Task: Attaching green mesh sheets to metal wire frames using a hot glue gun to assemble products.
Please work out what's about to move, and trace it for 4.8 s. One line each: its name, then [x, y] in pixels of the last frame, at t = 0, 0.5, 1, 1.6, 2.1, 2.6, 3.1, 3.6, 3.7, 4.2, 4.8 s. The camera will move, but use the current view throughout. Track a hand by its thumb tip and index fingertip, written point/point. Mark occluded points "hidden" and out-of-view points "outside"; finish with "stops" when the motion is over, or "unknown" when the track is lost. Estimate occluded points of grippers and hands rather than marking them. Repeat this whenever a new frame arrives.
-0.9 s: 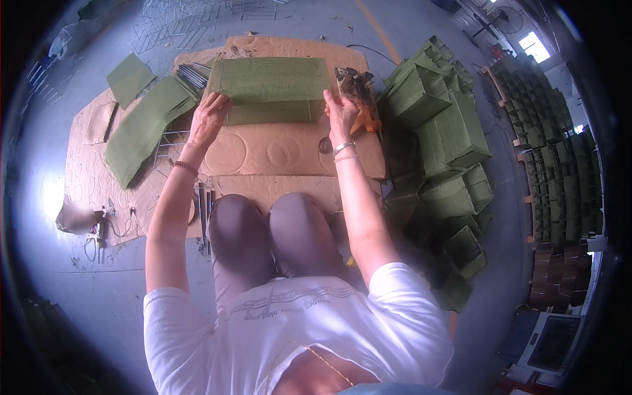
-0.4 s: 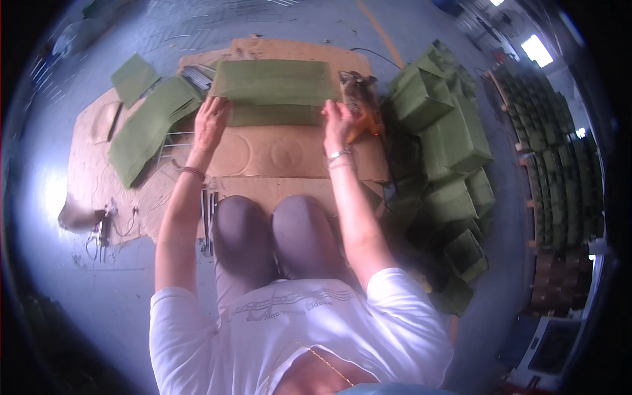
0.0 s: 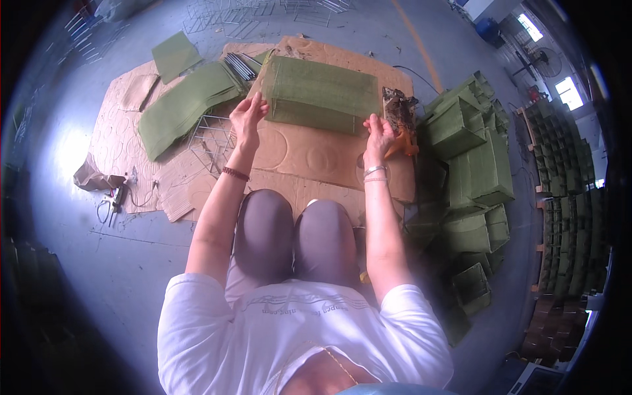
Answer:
left hand: [259, 96]/[261, 99] [267, 94]/[265, 94] [262, 96]/[260, 94] [268, 101]/[263, 101] [265, 101]/[261, 101] [285, 100]/[286, 104] [311, 109]/[312, 112] [312, 109]/[313, 113] [312, 109]/[314, 113] [311, 108]/[314, 112] [279, 98]/[285, 107]
right hand: [374, 115]/[372, 118] [375, 116]/[376, 117] [372, 116]/[375, 117] [375, 117]/[376, 120] [371, 119]/[373, 122] [372, 118]/[373, 120] [371, 118]/[372, 121] [369, 120]/[363, 122] [363, 118]/[356, 120] stops

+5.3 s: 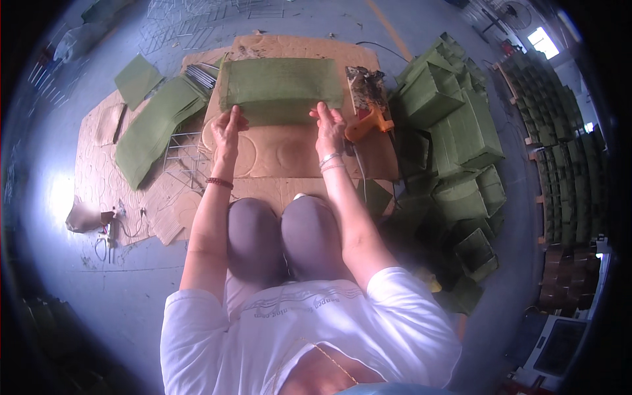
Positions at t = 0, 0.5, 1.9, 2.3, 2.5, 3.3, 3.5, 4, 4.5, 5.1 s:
orange hot glue gun: [374, 118] [374, 118] [374, 118] [374, 118] [374, 118] [374, 118] [374, 118] [374, 118] [380, 119] [433, 147]
left hand: [236, 107]/[242, 112] [237, 107]/[246, 113] [231, 107]/[239, 114] [234, 109]/[232, 123] [249, 110]/[235, 102] [293, 104]/[311, 82] unknown
right hand: [322, 103]/[320, 109] [328, 105]/[323, 114] [324, 105]/[322, 111] [322, 103]/[319, 110] [320, 103]/[319, 109] [338, 100]/[331, 106] [338, 105]/[333, 108] [375, 119]/[375, 125] [370, 116]/[369, 114] [428, 140]/[427, 132]

